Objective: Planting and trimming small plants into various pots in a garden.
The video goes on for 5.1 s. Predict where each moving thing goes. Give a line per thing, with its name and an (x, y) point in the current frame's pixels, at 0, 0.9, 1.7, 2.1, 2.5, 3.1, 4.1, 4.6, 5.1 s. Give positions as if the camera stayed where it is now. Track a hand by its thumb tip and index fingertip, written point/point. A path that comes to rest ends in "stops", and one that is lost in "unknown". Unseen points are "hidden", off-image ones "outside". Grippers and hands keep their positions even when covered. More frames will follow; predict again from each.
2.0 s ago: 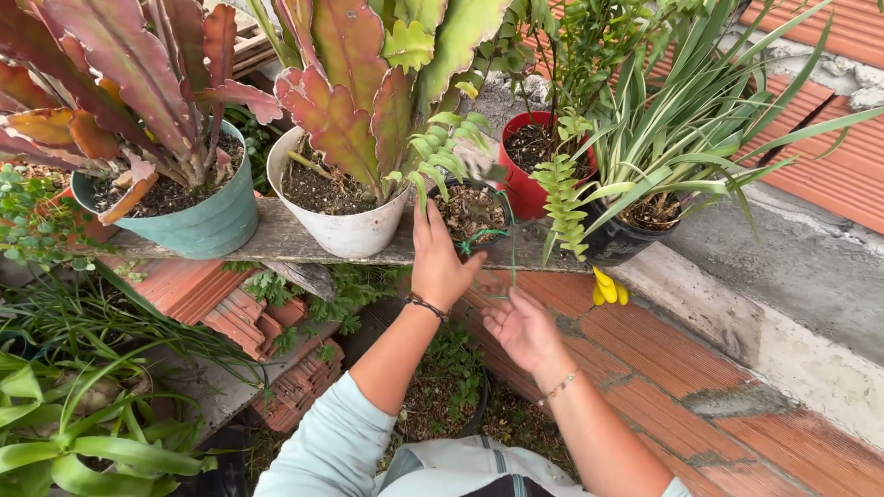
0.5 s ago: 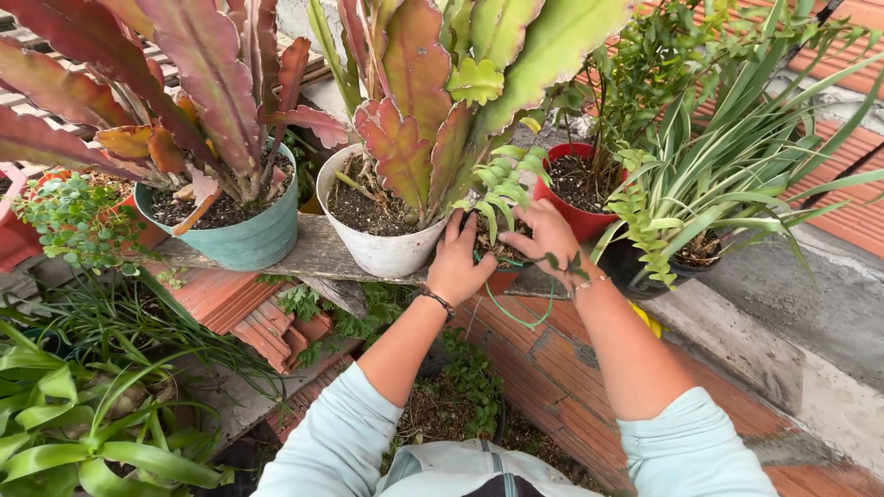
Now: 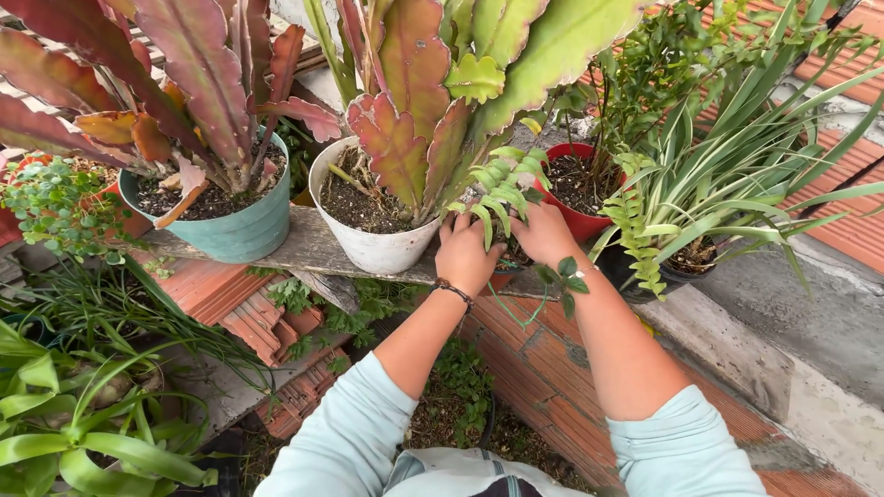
small terracotta-colored plastic pot with green string hanger: (506, 257) (504, 251) (505, 252) (508, 249) (499, 247) (501, 242) (499, 244) (497, 235) (495, 237)
left hand: (499, 251)/(489, 223) (492, 246)/(483, 229) (495, 248)/(482, 241) (496, 249)/(483, 238) (494, 250)/(487, 235) (490, 244)/(485, 234) stops
right hand: (510, 221)/(511, 209) (519, 221)/(519, 219) (509, 232)/(512, 230) (516, 220)/(516, 217) (518, 229)/(524, 210) (530, 215)/(525, 207) (537, 233)/(546, 220) (519, 238)/(514, 224) (524, 227)/(525, 219)

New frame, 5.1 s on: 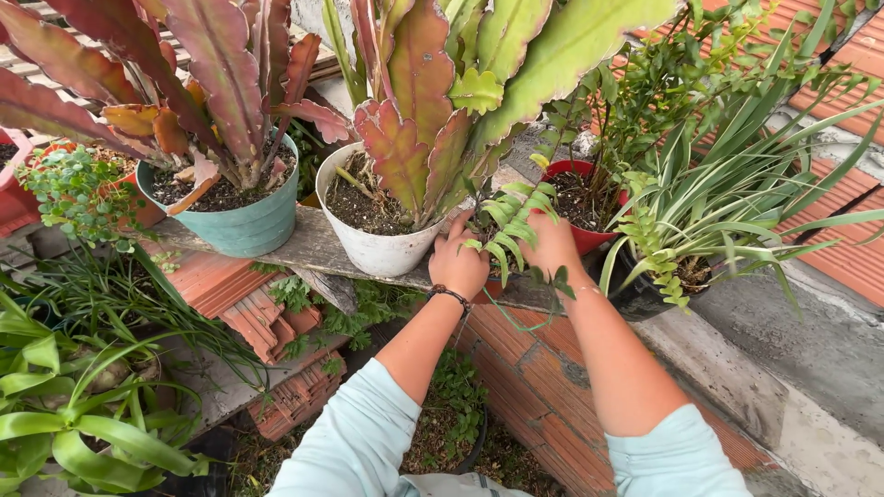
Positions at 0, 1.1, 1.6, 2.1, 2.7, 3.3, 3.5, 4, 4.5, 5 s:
left hand: (483, 256)/(479, 242) (496, 282)/(462, 215) (497, 285)/(457, 214) (495, 283)/(457, 214) (486, 282)/(463, 231) (473, 241)/(470, 235) (476, 240)/(474, 236) (477, 235)/(474, 227) (497, 222)/(486, 212) (479, 299)/(474, 288)
right hand: (524, 240)/(525, 233) (529, 261)/(520, 248) (489, 257)/(474, 252) (496, 257)/(482, 249) (502, 292)/(504, 272) (521, 287)/(511, 278) (532, 285)/(522, 276) (507, 289)/(514, 273) stops

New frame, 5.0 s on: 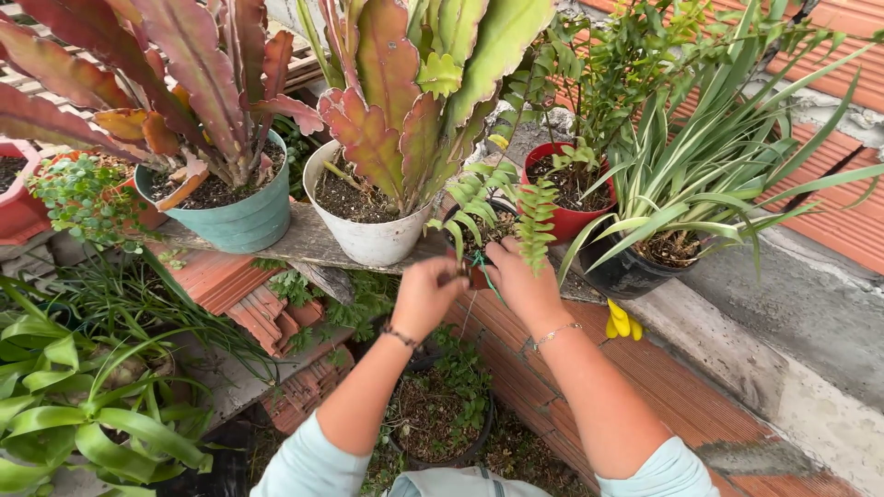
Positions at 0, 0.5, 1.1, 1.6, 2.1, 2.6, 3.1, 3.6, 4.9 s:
small plant cutting with dark green leaves: hidden hidden hidden hidden (591, 289) (589, 291) (587, 294) (488, 314) (485, 206)
left hand: (464, 282)/(459, 272) (469, 263)/(445, 231) (500, 277)/(459, 224) (494, 273)/(456, 225) (490, 270)/(456, 223) (488, 275)/(456, 222) (489, 299)/(495, 288) (479, 339)/(480, 333) (477, 276)/(464, 243)
right hand: (489, 271)/(494, 259) (527, 248)/(513, 236) (521, 238)/(511, 215) (516, 246)/(507, 227) (581, 300)/(571, 291) (526, 255)/(533, 256) (594, 295)/(591, 288) (507, 344)/(489, 320) (470, 225)/(471, 212)

